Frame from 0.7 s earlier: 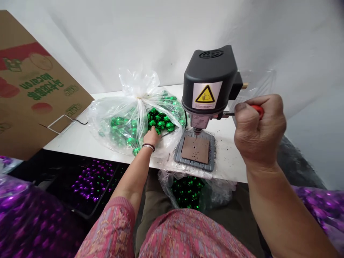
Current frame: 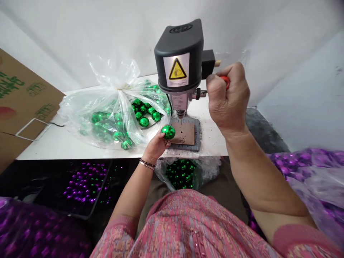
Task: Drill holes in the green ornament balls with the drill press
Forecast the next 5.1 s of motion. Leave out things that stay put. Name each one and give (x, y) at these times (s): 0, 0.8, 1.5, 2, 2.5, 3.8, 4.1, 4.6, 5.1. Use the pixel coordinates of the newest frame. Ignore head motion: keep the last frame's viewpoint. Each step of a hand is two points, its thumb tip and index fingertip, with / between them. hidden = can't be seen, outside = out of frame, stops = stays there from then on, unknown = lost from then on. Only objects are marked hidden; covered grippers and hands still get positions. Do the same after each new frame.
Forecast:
drill press lever with red knob: (216, 85) (213, 68) (214, 71) (212, 109) (209, 114) (215, 90) (215, 89) (213, 69) (214, 68)
shiny green ornament ball: (168, 133) (175, 128) (182, 129) (182, 129) (182, 130) hidden hidden hidden hidden
shiny green ornament ball: (144, 123) (144, 123) (144, 123) (144, 123) (144, 123) (144, 123) (155, 123) (168, 139) (175, 130)
left hand: (166, 133)/(168, 129) (179, 129)/(172, 125) (185, 135)/(180, 123) (185, 136)/(181, 123) (185, 136)/(180, 122) (148, 122)/(143, 121) (154, 122)/(154, 116) (172, 143)/(168, 131) (178, 130)/(177, 127)
right hand: (211, 74)/(218, 84) (219, 34)/(222, 53) (216, 41)/(227, 54) (204, 107)/(207, 109) (204, 117)/(204, 113) (212, 83)/(214, 90) (211, 80)/(215, 88) (213, 41)/(214, 57) (213, 37)/(224, 54)

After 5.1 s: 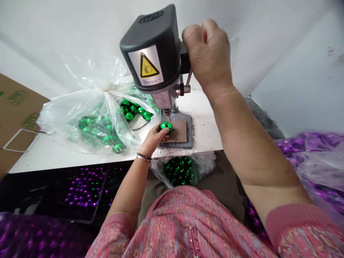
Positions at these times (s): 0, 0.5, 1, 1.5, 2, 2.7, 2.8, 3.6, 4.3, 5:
drill press lever with red knob: (194, 60) (195, 61) (198, 70) (195, 96) (195, 108) (195, 96) (194, 81) (196, 84) (195, 63) (195, 60)
shiny green ornament ball: (166, 128) (173, 127) (173, 127) (173, 127) (173, 127) (172, 128) (169, 131) hidden hidden hidden
shiny green ornament ball: hidden hidden (147, 116) (147, 116) (147, 116) (147, 116) (147, 116) (147, 117) (159, 133) (172, 127)
left hand: (169, 128)/(168, 125) (177, 131)/(171, 120) (177, 132)/(172, 120) (177, 133)/(171, 120) (177, 132)/(172, 119) (178, 133)/(173, 121) (175, 136)/(171, 123) (148, 115)/(143, 115) (161, 134)/(162, 130) (176, 132)/(170, 121)
right hand: (189, 25)/(201, 43) (193, 20)/(203, 40) (188, 59)/(201, 64) (186, 98)/(189, 99) (188, 114)/(188, 110) (190, 97)/(190, 97) (189, 70)/(193, 79) (191, 78)/(193, 81) (191, 27)/(197, 43) (191, 19)/(203, 42)

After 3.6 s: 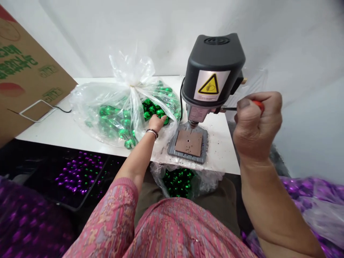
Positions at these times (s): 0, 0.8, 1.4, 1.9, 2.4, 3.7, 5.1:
drill press lever with red knob: (245, 108) (242, 86) (246, 84) (253, 92) (233, 127) (244, 96) (243, 89)
shiny green ornament ball: (164, 120) (178, 139) (188, 137) (189, 137) (190, 137) (182, 165) hidden
left hand: (166, 118)/(160, 117) (180, 142)/(179, 137) (191, 142)/(186, 130) (192, 144)/(187, 129) (192, 143)/(188, 129) (181, 173)/(187, 153) (173, 139)/(174, 136)
right hand: (243, 101)/(241, 104) (251, 54)/(253, 71) (257, 49)/(264, 72) (252, 73)/(265, 86) (224, 129)/(225, 126) (254, 74)/(252, 90) (250, 62)/(248, 78)

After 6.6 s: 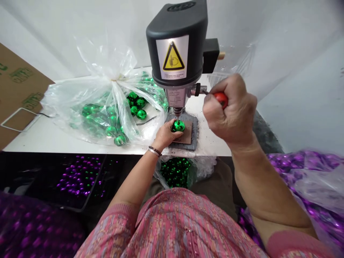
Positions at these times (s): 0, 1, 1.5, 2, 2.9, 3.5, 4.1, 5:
drill press lever with red knob: (213, 96) (209, 112) (217, 83) (216, 84) (215, 85) (216, 66) (218, 66) (210, 106)
shiny green ornament ball: (178, 126) (179, 127) (176, 138) hidden hidden hidden hidden hidden
shiny green ornament ball: (141, 114) (141, 114) (141, 114) (141, 114) (154, 146) (171, 125) (179, 125) (179, 127)
left hand: (182, 133)/(177, 120) (181, 133)/(177, 119) (178, 146)/(177, 130) (141, 111)/(138, 110) (154, 145)/(154, 134) (177, 127)/(174, 122) (181, 133)/(177, 119) (182, 133)/(177, 119)
right hand: (210, 94)/(213, 98) (203, 120)/(203, 114) (220, 66)/(220, 78) unknown

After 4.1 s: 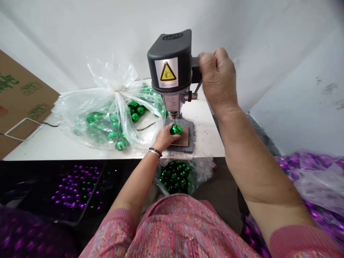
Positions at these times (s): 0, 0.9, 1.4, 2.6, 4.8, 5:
drill press lever with red knob: (203, 77) (200, 109) (200, 113) hidden (205, 98) (204, 98)
left hand: (179, 137)/(175, 124) (180, 137)/(174, 124) (180, 137)/(175, 124) (135, 127)/(131, 119) (156, 148)/(159, 142) (154, 146)/(155, 141)
right hand: (202, 51)/(209, 68) (195, 113)/(197, 112) (196, 120)/(196, 115) unknown

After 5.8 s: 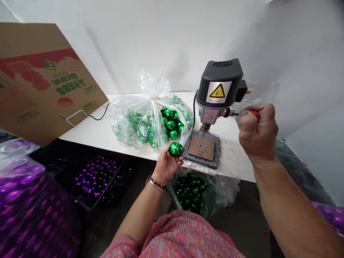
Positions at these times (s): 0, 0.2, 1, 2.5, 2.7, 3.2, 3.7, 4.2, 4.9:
drill press lever with red knob: (246, 115) (247, 109) (247, 93) (249, 91) (249, 93) (250, 112) (242, 125) (240, 129) (249, 106)
shiny green ornament ball: (176, 149) (180, 150) (190, 144) (202, 140) (202, 141) (202, 142) (203, 142) (203, 141) (200, 153)
left hand: (171, 145)/(177, 145) (177, 148)/(181, 147) (193, 145)/(189, 138) (204, 147)/(202, 135) (205, 148)/(201, 134) (205, 148)/(202, 135) (205, 148)/(202, 135) (206, 148)/(203, 135) (202, 163)/(202, 147)
right hand: (243, 111)/(246, 112) (245, 103)/(247, 107) (254, 71)/(248, 83) (253, 68)/(259, 83) (252, 71)/(256, 86) (243, 108)/(250, 112) (238, 126)/(233, 128) (235, 131)/(231, 132) (253, 91)/(250, 103)

